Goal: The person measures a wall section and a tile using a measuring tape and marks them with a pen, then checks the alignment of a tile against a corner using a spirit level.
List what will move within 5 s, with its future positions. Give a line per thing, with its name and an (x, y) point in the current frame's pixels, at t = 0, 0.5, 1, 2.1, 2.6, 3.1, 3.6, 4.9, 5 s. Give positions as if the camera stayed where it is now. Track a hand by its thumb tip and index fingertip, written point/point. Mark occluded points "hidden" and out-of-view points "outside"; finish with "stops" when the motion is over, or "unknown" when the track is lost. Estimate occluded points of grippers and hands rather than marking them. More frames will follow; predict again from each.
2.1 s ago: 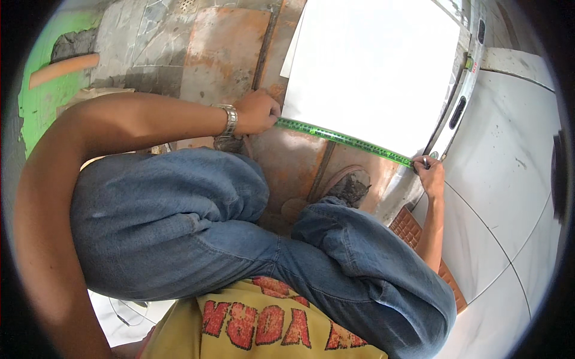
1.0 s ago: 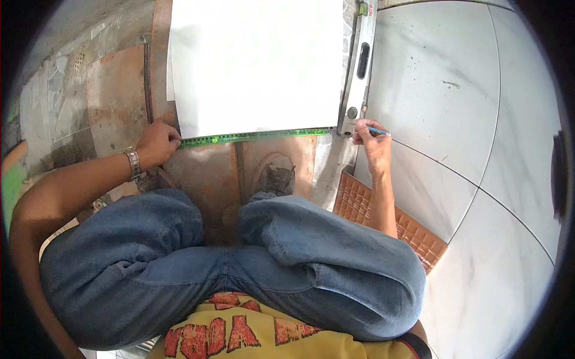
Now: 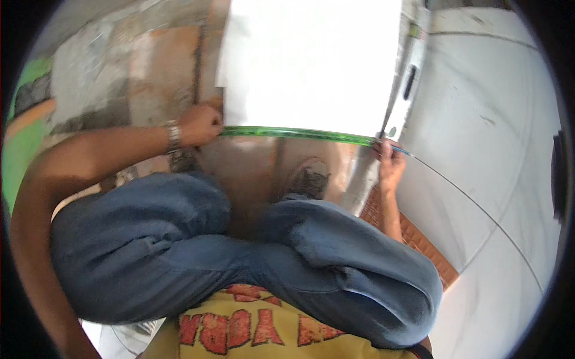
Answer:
green tape measure: (298, 133) (303, 133) (304, 133) (307, 136) (305, 137) (303, 137) (305, 137) outside outside
left hand: (220, 129)/(216, 130) (226, 127)/(225, 127) (226, 128)/(226, 128) (224, 127)/(218, 129) (222, 126)/(222, 125) (221, 127)/(222, 125) (224, 127)/(224, 126) outside outside
right hand: (388, 145)/(385, 143) (391, 144)/(389, 143) (392, 145)/(390, 143) (391, 148)/(389, 146) (385, 146)/(383, 146) (383, 147)/(381, 147) (385, 147)/(382, 146) (292, 175)/(293, 173) (292, 176)/(293, 175)

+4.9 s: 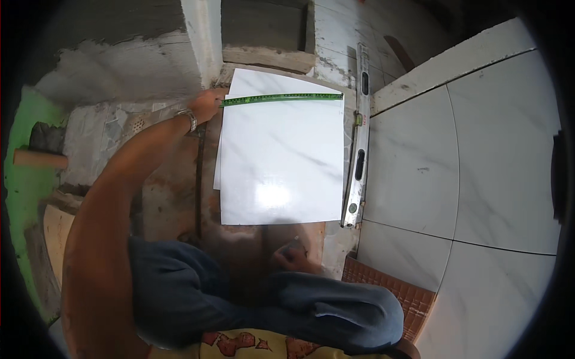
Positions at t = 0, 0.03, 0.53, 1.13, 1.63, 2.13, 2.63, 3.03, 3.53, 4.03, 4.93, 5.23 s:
blue pen: hidden hidden hidden hidden (294, 241) (317, 199) (347, 100) (343, 102) (348, 102) (349, 105) (345, 163) (348, 169)
left hand: (220, 101)/(225, 99) (221, 100)/(226, 99) (224, 98)/(234, 92) (224, 96)/(224, 98) (223, 97)/(224, 98) (216, 97)/(218, 97) (225, 98)/(225, 98) (228, 97)/(232, 93) (228, 99)/(231, 96) (231, 104)/(231, 101) (198, 170)/(193, 155) (227, 163)/(222, 155)
right hand: (275, 256)/(276, 255) (275, 257)/(276, 256) (276, 258)/(277, 260) (277, 257)/(279, 258) (280, 255)/(282, 259) (307, 208)/(302, 212) (346, 104)/(348, 105) (345, 108)/(349, 109) (347, 109)/(349, 108) (348, 111)/(349, 110) (344, 176)/(346, 169) (345, 177)/(345, 173)

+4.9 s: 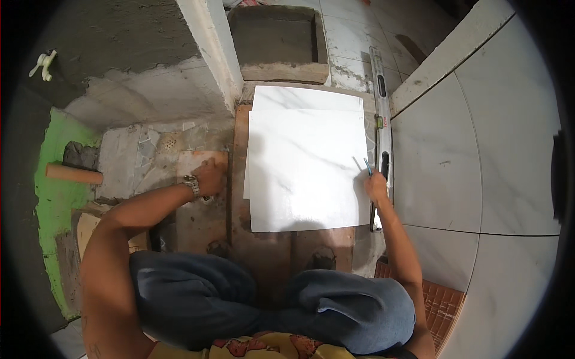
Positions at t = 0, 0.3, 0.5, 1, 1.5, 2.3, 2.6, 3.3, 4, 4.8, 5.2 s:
blue pen: (368, 166) (372, 173) (368, 172) (367, 165) (375, 157) (385, 154) (375, 181) (348, 197) (346, 234) stops
white marble-patterned tile: (309, 169) (310, 169) (305, 168) (302, 166) (306, 150) (302, 142) (308, 145) stops
silver spirit level: (384, 129) (384, 129) (384, 129) (384, 129) (384, 129) (384, 129) (387, 133) (360, 139) (362, 143) stops
left hand: (225, 184)/(220, 170) (253, 176)/(248, 169) (248, 171)/(244, 165) (248, 165)/(248, 169) (254, 136)/(254, 139) (254, 133)/(253, 123) (290, 159)/(295, 153) (351, 150)/(348, 116) (344, 146)/(346, 112) stops
right hand: (368, 179)/(370, 172) (370, 180)/(370, 177) (367, 181)/(368, 176) (363, 173)/(364, 169) (368, 165)/(368, 161) (379, 160)/(384, 160) (373, 186)/(386, 186) (344, 200)/(358, 197) (336, 240)/(354, 230) stops

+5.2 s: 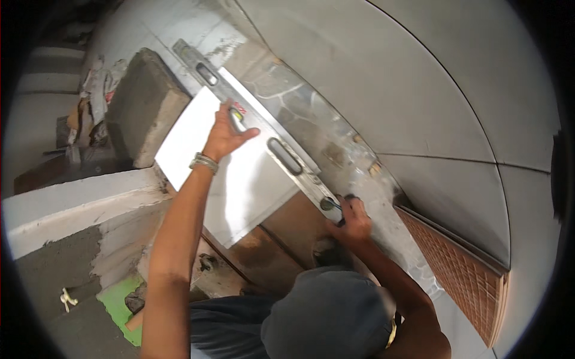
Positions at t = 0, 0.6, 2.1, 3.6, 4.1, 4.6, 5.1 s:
blue pen: (334, 205) (332, 204) (332, 210) (311, 171) (312, 166) (276, 99) (241, 85)
right hand: (328, 221)/(338, 198) (328, 220)/(338, 197) (330, 228)/(340, 204) (308, 175)/(308, 166) (305, 174)/(309, 169) (272, 112)/(278, 116) (238, 84)/(237, 82)

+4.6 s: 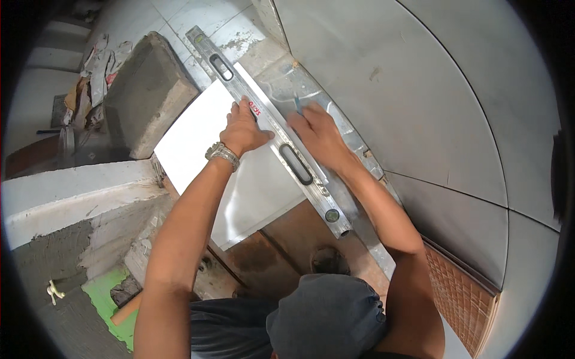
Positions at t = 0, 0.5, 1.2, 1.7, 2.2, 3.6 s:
blue pen: (298, 105) (260, 84) (301, 108) (337, 133) (246, 58) (251, 61)
right hand: (293, 119)/(297, 123) (257, 83)/(256, 80) (270, 96)/(272, 96) (312, 133)/(314, 137) (239, 60)/(242, 63) (246, 64)/(245, 62)

